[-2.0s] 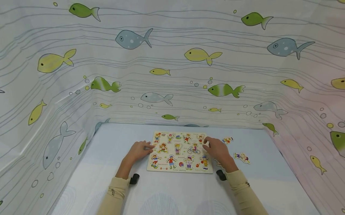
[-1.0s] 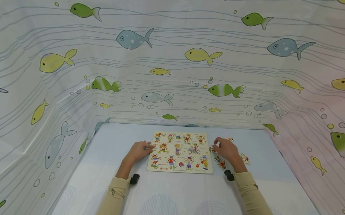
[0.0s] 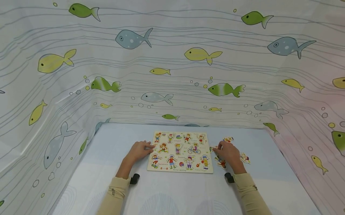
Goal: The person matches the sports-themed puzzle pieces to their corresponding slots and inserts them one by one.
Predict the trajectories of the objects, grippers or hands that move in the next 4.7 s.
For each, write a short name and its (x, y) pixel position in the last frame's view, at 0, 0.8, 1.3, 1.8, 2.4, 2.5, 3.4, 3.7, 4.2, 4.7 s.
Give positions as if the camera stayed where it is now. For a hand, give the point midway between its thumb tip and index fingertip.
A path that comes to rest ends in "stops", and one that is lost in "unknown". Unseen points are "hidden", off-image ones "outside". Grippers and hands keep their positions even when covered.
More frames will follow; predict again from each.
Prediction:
skateboarder puzzle piece: (216, 150) (216, 150) (214, 149) (208, 150) (197, 151) (195, 151) (181, 154) (175, 156) (168, 159) (159, 160)
right hand: (214, 152) (214, 149) (211, 148) (204, 149) (193, 150) (191, 150) (177, 154) (172, 155) (164, 158) (158, 159)

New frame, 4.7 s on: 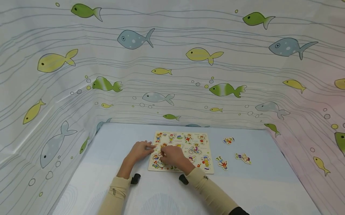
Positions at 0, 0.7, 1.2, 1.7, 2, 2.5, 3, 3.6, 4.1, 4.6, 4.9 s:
right hand: (159, 159) (154, 160) (153, 161) (155, 158) (158, 156) (162, 155) (171, 153) (181, 153) (191, 155) (203, 156) (210, 157)

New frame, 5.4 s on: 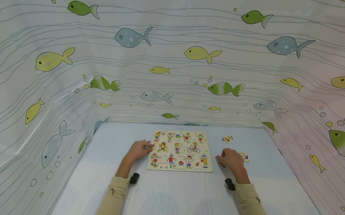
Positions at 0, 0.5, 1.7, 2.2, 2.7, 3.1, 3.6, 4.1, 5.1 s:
red-shirted skater puzzle piece: (221, 161) (222, 161) (221, 157) (221, 157) (221, 156) (218, 156) (209, 153) (198, 153) (176, 157)
right hand: (217, 160) (219, 163) (217, 159) (217, 158) (218, 160) (216, 158) (207, 155) (194, 155) (174, 158)

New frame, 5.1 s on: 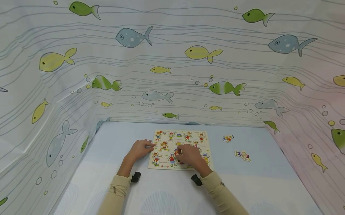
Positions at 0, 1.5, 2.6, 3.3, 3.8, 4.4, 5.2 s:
right hand: (175, 157) (170, 161) (181, 155) (192, 153) (201, 153) (211, 152) (229, 154)

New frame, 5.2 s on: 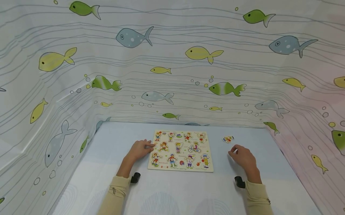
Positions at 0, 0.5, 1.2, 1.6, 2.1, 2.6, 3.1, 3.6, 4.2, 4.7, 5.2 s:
purple-shorts athlete puzzle piece: (243, 156) (243, 156) (241, 156) (241, 156) (238, 156) (230, 156) (225, 155) (216, 156) (208, 157) (199, 157) (192, 159)
right hand: (229, 155) (238, 155) (243, 158) (243, 158) (239, 158) (230, 157) (223, 156) (214, 156) (203, 158) (195, 160) (189, 162)

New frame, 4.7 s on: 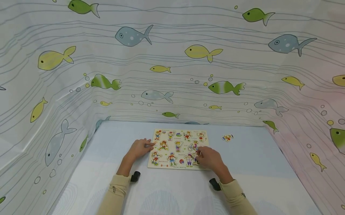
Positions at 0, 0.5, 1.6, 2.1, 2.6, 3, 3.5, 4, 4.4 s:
purple-shorts athlete puzzle piece: (198, 156) (191, 158) stops
right hand: (194, 159) (188, 161) (188, 160) (195, 156) (208, 151) (215, 148) (220, 143) (223, 140) (224, 138)

